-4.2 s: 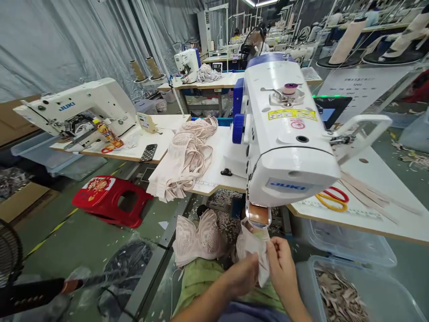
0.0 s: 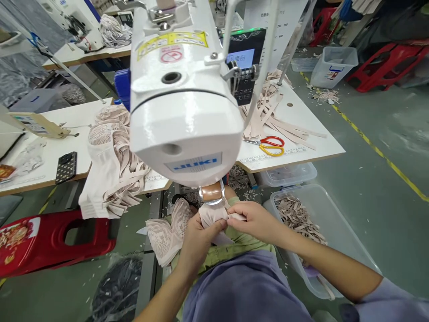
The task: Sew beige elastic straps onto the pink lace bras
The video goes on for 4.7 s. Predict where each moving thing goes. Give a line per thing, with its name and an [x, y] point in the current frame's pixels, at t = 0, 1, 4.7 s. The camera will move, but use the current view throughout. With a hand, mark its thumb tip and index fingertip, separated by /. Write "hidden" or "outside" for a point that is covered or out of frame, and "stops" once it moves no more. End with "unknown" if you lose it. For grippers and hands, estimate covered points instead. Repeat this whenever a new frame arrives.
pink lace bra piece: [214, 219] [189, 201] [188, 213]
beige elastic strap: [235, 216] [220, 192] [222, 204]
left hand: [226, 220]/[222, 219] [212, 215]/[215, 196] [213, 209]/[207, 187]
right hand: [229, 222]/[230, 227] [221, 193]/[227, 196] [212, 168]/[208, 159]

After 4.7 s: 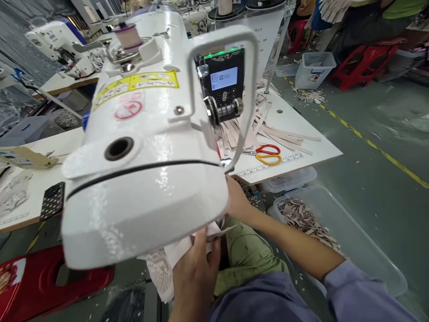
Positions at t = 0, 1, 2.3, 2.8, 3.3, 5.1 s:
pink lace bra piece: [188, 246] [243, 256] [211, 251] [226, 247] [226, 237] [210, 251]
beige elastic strap: [225, 230] hidden [232, 255] hidden hidden hidden
red and yellow scissors: [265, 155] [265, 155] [265, 155] [269, 151] [285, 217] [276, 242]
left hand: [215, 237]/[206, 211] [256, 294]/[243, 254] [222, 249]/[227, 266] [221, 255]/[218, 262] [224, 231]/[225, 240] [204, 246]/[209, 259]
right hand: [209, 189]/[204, 180] [245, 241]/[240, 246] [227, 254]/[218, 253] [261, 157]/[258, 151] [301, 240]/[293, 221] [273, 250]/[263, 232]

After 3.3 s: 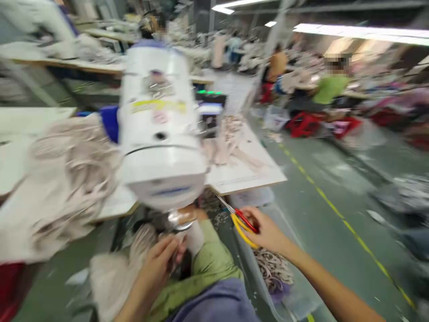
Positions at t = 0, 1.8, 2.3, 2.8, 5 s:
pink lace bra piece: [190, 238] [174, 249] [181, 260] [197, 255] [163, 236]
red and yellow scissors: [241, 223] [234, 247] hidden hidden [226, 168]
left hand: [190, 231]/[189, 242] [169, 243]/[171, 258] [189, 253]/[190, 264] [175, 267]/[203, 238] [182, 245]/[161, 218]
right hand: [249, 237]/[245, 223] [228, 250]/[223, 236] [196, 249]/[188, 249] [199, 230]/[196, 234] [185, 191]/[184, 188]

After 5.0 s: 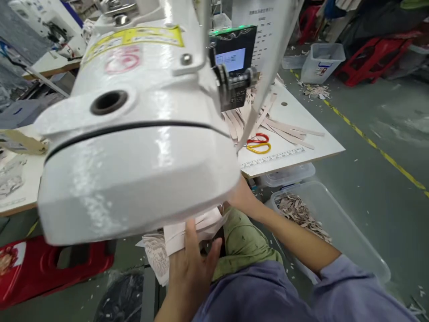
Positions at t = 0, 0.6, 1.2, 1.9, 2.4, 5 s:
pink lace bra piece: [194, 229] [195, 227] [202, 224] [236, 243] [245, 257] [225, 229]
left hand: [216, 236]/[189, 211] [212, 241]/[187, 213] [218, 240]/[196, 212] [254, 274]/[234, 238] [224, 261]/[235, 232] [244, 255]/[239, 261]
right hand: [211, 178]/[209, 175] [228, 189]/[225, 190] [222, 205]/[222, 199] [240, 224]/[236, 230] [239, 246]/[245, 259] [243, 246]/[243, 254]

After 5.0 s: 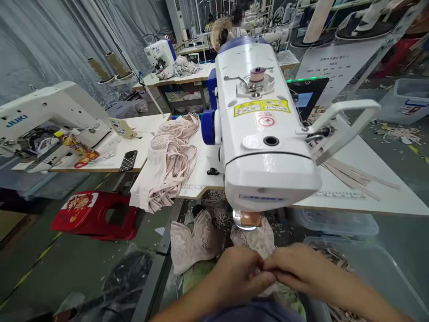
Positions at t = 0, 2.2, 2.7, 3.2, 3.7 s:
pink lace bra piece: [255, 243] [248, 254] [249, 256] [253, 240] [251, 240]
left hand: [271, 275]/[263, 279] [249, 224]/[256, 224] [247, 225]/[252, 223] [240, 227]/[247, 224] [233, 225]/[238, 223]

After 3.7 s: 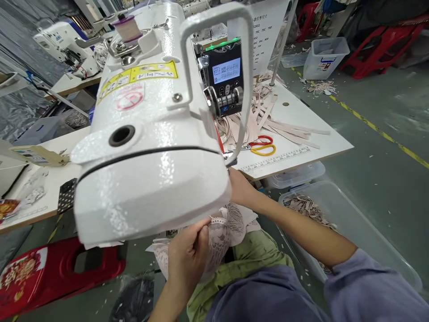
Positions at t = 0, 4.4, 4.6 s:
pink lace bra piece: [225, 233] hidden [237, 243]

